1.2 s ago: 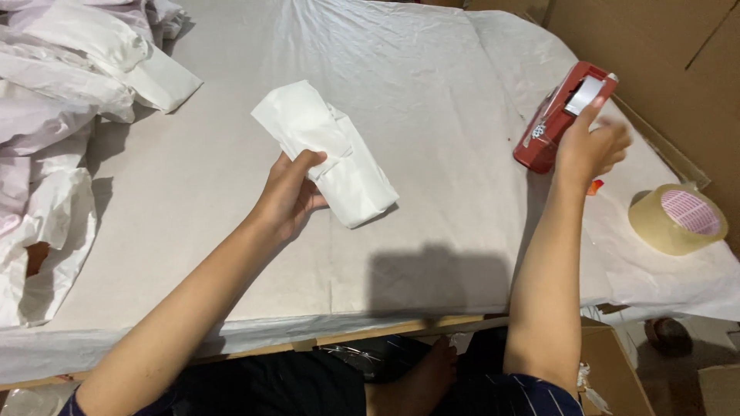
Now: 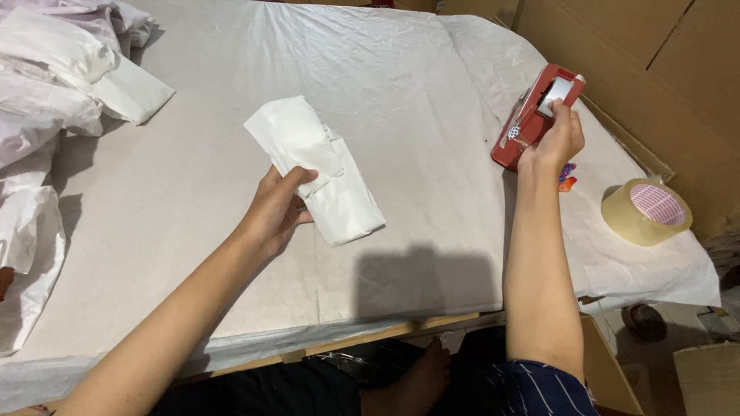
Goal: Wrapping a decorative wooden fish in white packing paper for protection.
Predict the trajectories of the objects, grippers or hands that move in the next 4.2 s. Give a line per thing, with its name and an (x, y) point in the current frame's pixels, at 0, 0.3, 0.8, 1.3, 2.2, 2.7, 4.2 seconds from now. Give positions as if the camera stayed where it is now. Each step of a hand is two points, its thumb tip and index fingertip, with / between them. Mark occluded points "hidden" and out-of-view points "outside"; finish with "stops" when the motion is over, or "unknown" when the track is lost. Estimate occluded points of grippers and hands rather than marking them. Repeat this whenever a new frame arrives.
right hand: (552, 98)/(551, 108) (548, 111)/(544, 115) (577, 125)/(529, 123) (572, 112)/(532, 124) (549, 112)/(532, 124) (552, 113)/(536, 124) (546, 115)/(530, 119)

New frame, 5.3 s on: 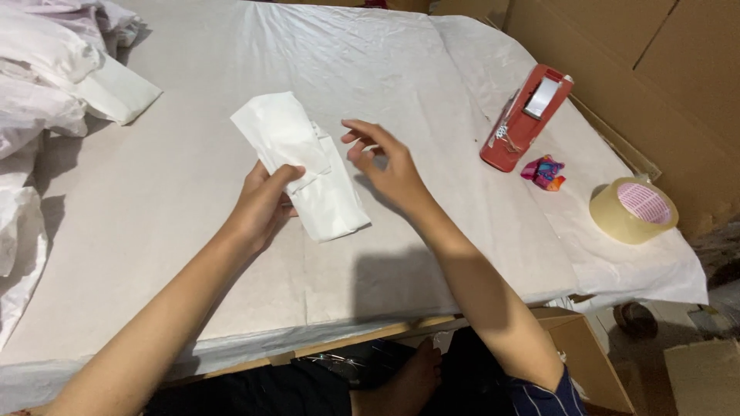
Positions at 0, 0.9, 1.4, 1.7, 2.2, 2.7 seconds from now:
white paper-wrapped package: (301, 166) (284, 154) (288, 152) (288, 153) (293, 150) (286, 147)
small strip of clear tape: (350, 146) (346, 170) (329, 182) (313, 185) (313, 173) (305, 172)
left hand: (304, 168)/(297, 157) (296, 163)/(285, 147) (298, 164)/(287, 147) (303, 166)/(293, 147) (312, 171)/(296, 145) (304, 174)/(282, 139)
right hand: (347, 150)/(344, 120) (347, 170)/(345, 167) (327, 175)/(368, 92) (309, 184)/(353, 106) (316, 180)/(353, 105) (308, 178)/(334, 127)

